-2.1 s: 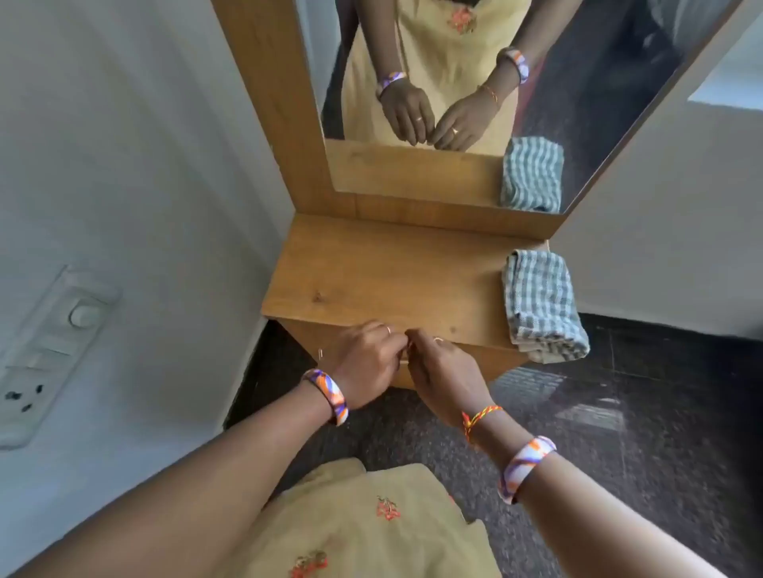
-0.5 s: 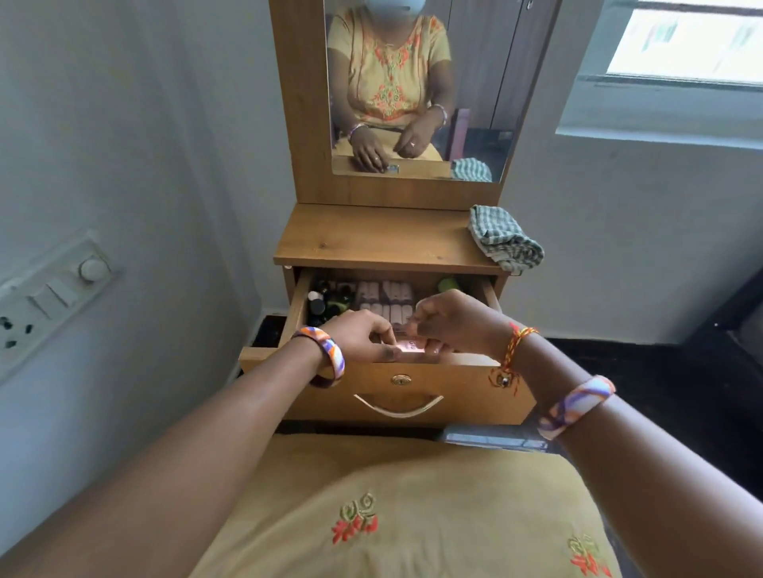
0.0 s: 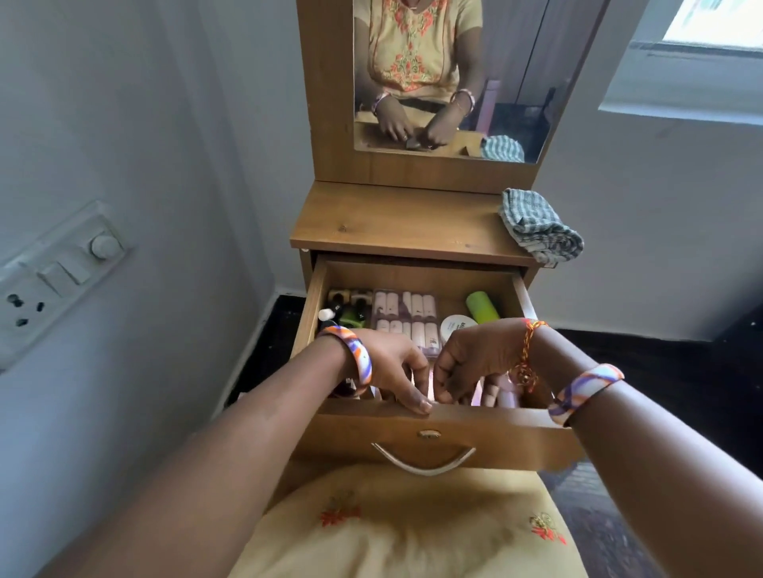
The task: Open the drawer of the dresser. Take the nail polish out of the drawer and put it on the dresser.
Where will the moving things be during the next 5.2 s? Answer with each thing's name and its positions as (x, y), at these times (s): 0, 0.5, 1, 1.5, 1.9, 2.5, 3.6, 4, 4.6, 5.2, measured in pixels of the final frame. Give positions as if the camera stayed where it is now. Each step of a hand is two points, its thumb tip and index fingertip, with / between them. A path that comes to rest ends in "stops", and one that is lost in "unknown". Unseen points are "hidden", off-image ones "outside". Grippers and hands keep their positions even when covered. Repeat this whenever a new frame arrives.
yellow nail polish with black cap: (337, 301) hidden hidden hidden (365, 229) (357, 200) (335, 165) (333, 157) stops
beige nail polish with black cap: (360, 303) (360, 303) (361, 292) (362, 284) (404, 226) (390, 207) (357, 167) stops
nail polish with silver cap: hidden hidden hidden hidden (340, 339) (340, 339) (340, 339) (340, 339) (340, 339) (361, 307)
left hand: (434, 407)/(426, 402) (420, 379)/(406, 385) (344, 297)/(341, 291) (348, 264)/(341, 260) (364, 193)/(355, 189) (370, 205)/(344, 173) (330, 173)/(322, 168) (341, 176)/(339, 170) (327, 308)/(334, 298) (334, 308)/(335, 302)
right hand: (475, 366)/(466, 368) (419, 368)/(419, 366) (369, 309)/(355, 302) (362, 285)/(354, 267) (422, 201)/(418, 197) (385, 228)/(396, 190) (361, 182)/(368, 173) (363, 196)/(364, 190) (355, 330)/(348, 312) (345, 324)/(340, 319)

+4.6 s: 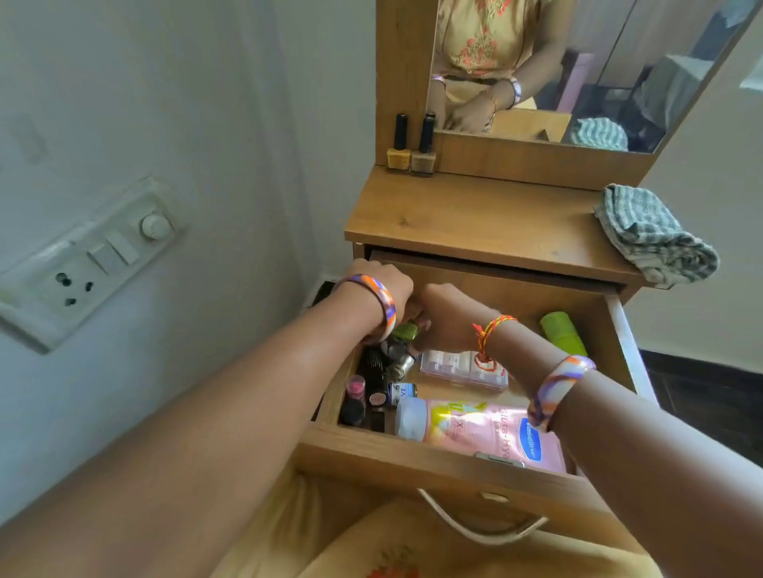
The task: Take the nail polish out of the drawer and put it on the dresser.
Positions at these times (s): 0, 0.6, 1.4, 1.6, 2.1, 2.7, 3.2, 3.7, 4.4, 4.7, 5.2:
dark nail polish with white cap: hidden hidden (411, 218) (404, 187) (399, 177) (395, 158) stops
nail polish with silver cap: (391, 350) (420, 317) (466, 264) (465, 208) (429, 186) (418, 165) stops
left hand: (379, 314)/(387, 302) (386, 313)/(387, 306) (420, 172)/(396, 185) (421, 143)/(392, 152) (415, 162)/(389, 165) (410, 172)/(383, 163) (391, 169)/(385, 165) (395, 198)/(392, 199) (405, 331)/(398, 329) (406, 333)/(397, 331) (412, 338)/(400, 321)
right hand: (409, 343)/(402, 319) (399, 334)/(392, 327) (461, 281)/(446, 252) (453, 226)/(453, 192) (421, 197)/(430, 176) (410, 181)/(419, 167) (414, 177)/(424, 170) (425, 205)/(415, 202) (431, 368)/(417, 349) (424, 362)/(414, 337) (421, 362)/(407, 335)

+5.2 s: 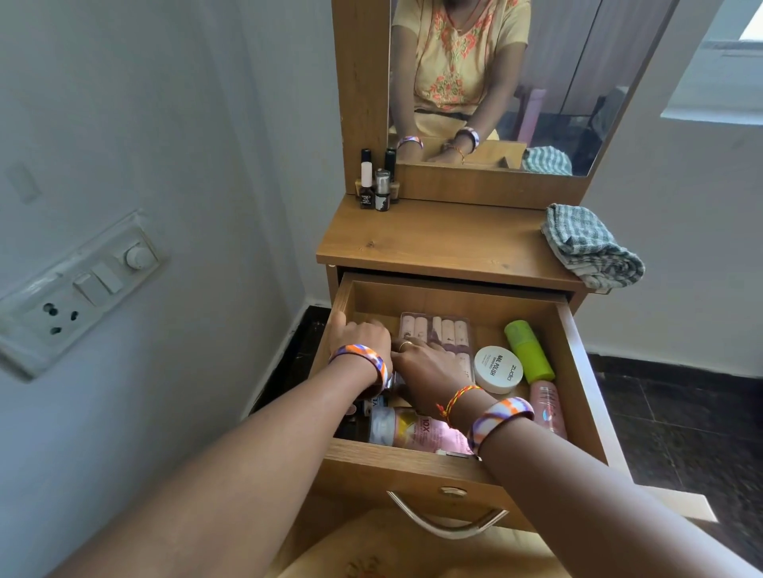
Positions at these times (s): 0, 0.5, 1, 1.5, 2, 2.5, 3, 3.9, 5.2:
green nail polish with black cap: hidden (390, 335) (373, 323) (345, 308) (344, 290) (363, 282) (348, 246) (352, 200) (366, 198)
glitter nail polish with gold cap: (375, 375) (375, 375) (375, 375) (375, 375) (374, 379) (369, 380) (374, 350) (386, 208) (384, 201)
left hand: (383, 351)/(372, 337) (383, 335)/(368, 330) (363, 281)/(348, 293) (308, 270)/(329, 288) (299, 266)/(323, 274) (356, 268)/(352, 266) (357, 230)/(348, 230) (373, 197)/(346, 184) (345, 202)/(345, 201)
right hand: (390, 373)/(377, 349) (401, 375)/(389, 343) (390, 376)/(359, 362) (381, 379)/(360, 369) (382, 371)/(370, 352) (379, 369)/(367, 352) (382, 348)/(376, 330) (381, 216)/(386, 208) (389, 217)/(386, 216)

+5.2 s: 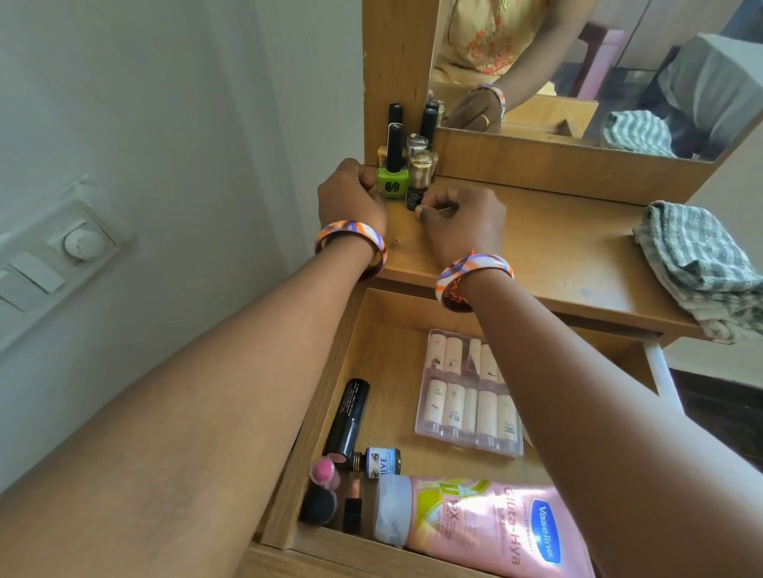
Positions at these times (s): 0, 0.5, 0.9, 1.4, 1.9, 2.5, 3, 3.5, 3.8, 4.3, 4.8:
black cosmetic tube: (347, 421) (347, 421) (347, 421) (347, 421) (347, 421) hidden hidden (414, 296) (389, 259) (386, 196) (376, 177)
black nail polish with blue label: (378, 462) (378, 462) (378, 462) (378, 462) (378, 462) (376, 452) (375, 443) (441, 359) (468, 293) (428, 221) (407, 201)
left hand: (363, 177)/(363, 174) (362, 188)/(371, 177) (363, 191)/(371, 174) (365, 182)/(376, 179) (403, 299)/(414, 306) (351, 451)/(359, 418) (414, 418)/(397, 363) (400, 292)/(428, 263) (395, 269)/(404, 227) (396, 217)/(378, 172) (382, 191)/(359, 164)
right hand: (423, 202)/(419, 200) (411, 199)/(415, 193) (410, 202)/(419, 193) (414, 201)/(413, 208) (432, 261)/(433, 279) (376, 447)/(375, 433) (382, 447)/(378, 417) (438, 352)/(427, 338) (472, 292)/(466, 274) (414, 216)/(437, 205) (403, 215)/(419, 194)

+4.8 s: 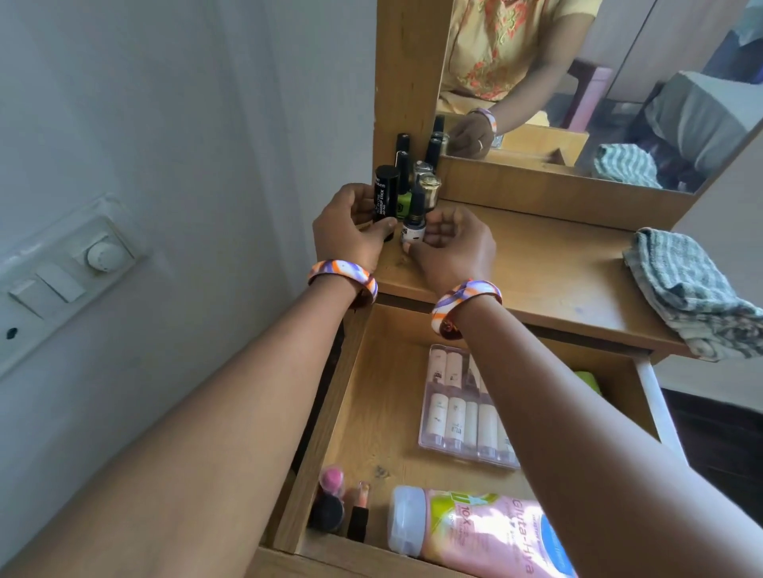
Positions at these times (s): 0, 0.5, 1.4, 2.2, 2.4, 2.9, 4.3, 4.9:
black cosmetic tube: (385, 200) (386, 197) (388, 194) (388, 184) stops
black nail polish with blue label: (414, 223) (416, 220) (410, 212) (413, 199) stops
pink lip balm tube: (331, 480) (331, 480) (331, 480) (331, 480) (341, 470) (365, 443) (396, 217) (391, 213)
slim peach lip gloss with black cap: (359, 514) (359, 514) (359, 514) (359, 514) (364, 509) (375, 496) (417, 220) (409, 227)
left hand: (390, 213)/(369, 188) (388, 221)/(375, 220) (383, 223)/(379, 216) (386, 465)/(372, 420) (357, 467)/(361, 443) (367, 419)/(367, 403) (422, 212)/(397, 200) (398, 228)/(378, 222)
right hand: (409, 235)/(424, 216) (408, 235)/(428, 219) (419, 232)/(416, 221) (421, 397)/(411, 391) (385, 516)/(362, 480) (365, 503)/(345, 482) (407, 246)/(407, 235) (403, 240)/(410, 231)

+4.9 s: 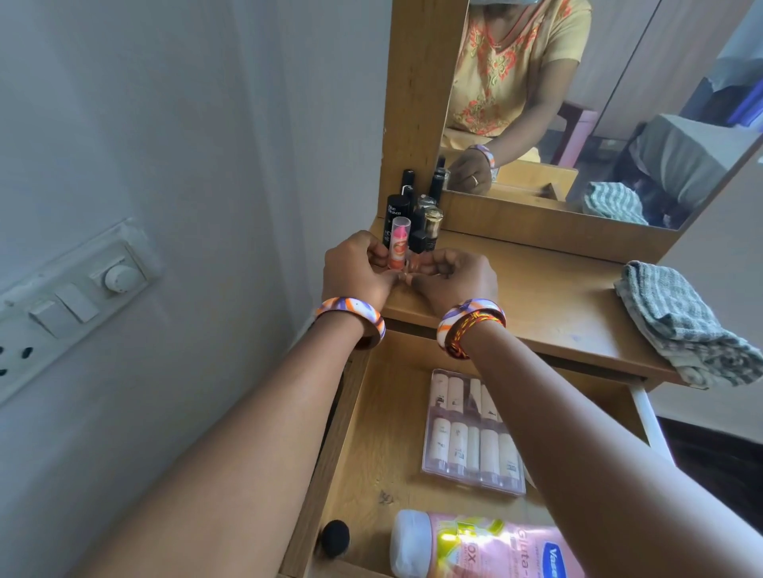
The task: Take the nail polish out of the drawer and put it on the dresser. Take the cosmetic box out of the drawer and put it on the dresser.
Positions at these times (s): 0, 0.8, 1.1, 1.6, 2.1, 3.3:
rose nail polish with wide black cap: (334, 539) (334, 539) (336, 534) (403, 390) (382, 269) (389, 263)
left hand: (404, 257)/(384, 251) (393, 412)/(384, 387) (380, 431)/(370, 408) (389, 417)/(395, 388) (399, 289)/(376, 262) (473, 451)/(438, 423)
right hand: (408, 268)/(414, 260) (371, 508)/(357, 480) (341, 533)/(323, 499) (409, 354)/(403, 357) (416, 319)/(425, 313) (534, 466)/(535, 453)

